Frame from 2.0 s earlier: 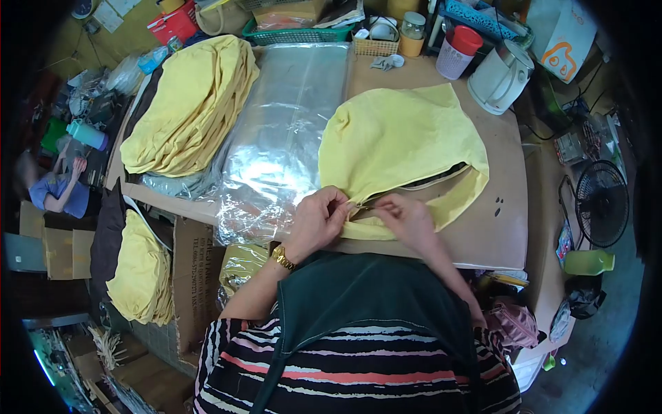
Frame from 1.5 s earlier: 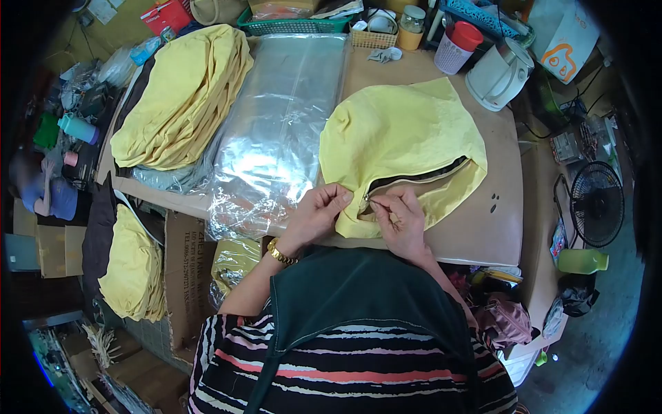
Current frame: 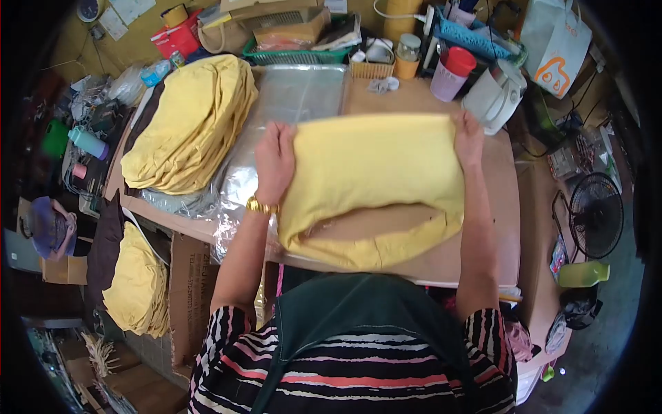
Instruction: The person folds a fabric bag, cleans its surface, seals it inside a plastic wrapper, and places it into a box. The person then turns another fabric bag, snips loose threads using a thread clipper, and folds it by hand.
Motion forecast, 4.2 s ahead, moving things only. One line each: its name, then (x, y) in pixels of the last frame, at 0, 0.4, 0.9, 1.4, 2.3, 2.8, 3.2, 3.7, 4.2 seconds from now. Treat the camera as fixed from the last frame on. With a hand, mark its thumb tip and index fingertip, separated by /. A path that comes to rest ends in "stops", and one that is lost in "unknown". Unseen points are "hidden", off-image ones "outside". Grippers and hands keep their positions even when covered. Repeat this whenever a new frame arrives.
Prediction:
yellow fabric shoulder bag: (372, 174) (368, 153) (348, 151) (344, 157) (325, 149) (331, 147) (338, 146) (354, 145) (356, 140)
left hand: (294, 132)/(288, 132) (331, 229)/(333, 212) (348, 204)/(341, 180) (337, 243)/(324, 248) (368, 210)/(354, 222) (380, 191)/(364, 202) (372, 231)/(358, 223) (360, 231)/(345, 231) (370, 205)/(357, 208)
right hand: (452, 115)/(453, 117) (391, 230)/(389, 223) (401, 200)/(408, 201) (417, 205)/(410, 211) (405, 178)/(399, 192) (396, 200)/(384, 205) (411, 183)/(404, 185) (421, 175)/(416, 175) (378, 216)/(371, 210)

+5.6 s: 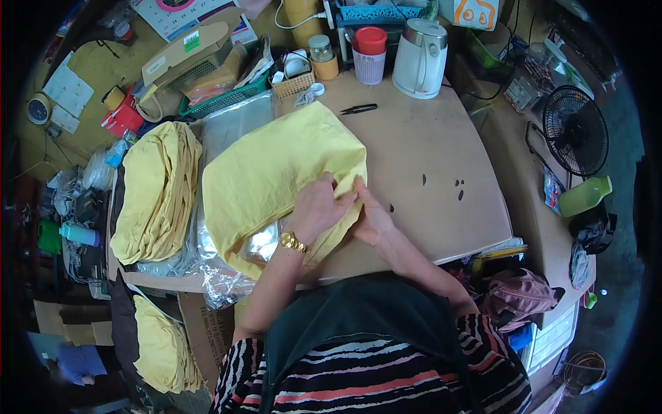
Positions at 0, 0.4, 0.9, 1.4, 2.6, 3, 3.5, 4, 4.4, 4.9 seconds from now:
yellow fabric shoulder bag: (283, 171) (291, 159) (281, 157) (283, 158) (294, 150) (304, 149) (309, 195) (316, 195) (324, 200) (323, 200)
left hand: (350, 190)/(331, 193) (317, 243)/(304, 245) (317, 207)/(300, 219) (307, 251)/(300, 240) (269, 204)/(280, 192) (291, 218)/(305, 206) (226, 204)/(218, 195) (244, 192)/(245, 196) (255, 193)/(246, 196) (253, 195)/(256, 191)
right hand: (359, 180)/(344, 182) (366, 154)/(358, 158) (321, 222)/(317, 223) (320, 202)/(317, 187) (318, 205)/(328, 202) (287, 186)/(302, 184) (390, 136)/(389, 119) (349, 120)/(357, 123) (374, 129)/(378, 125) (376, 132)/(381, 128)

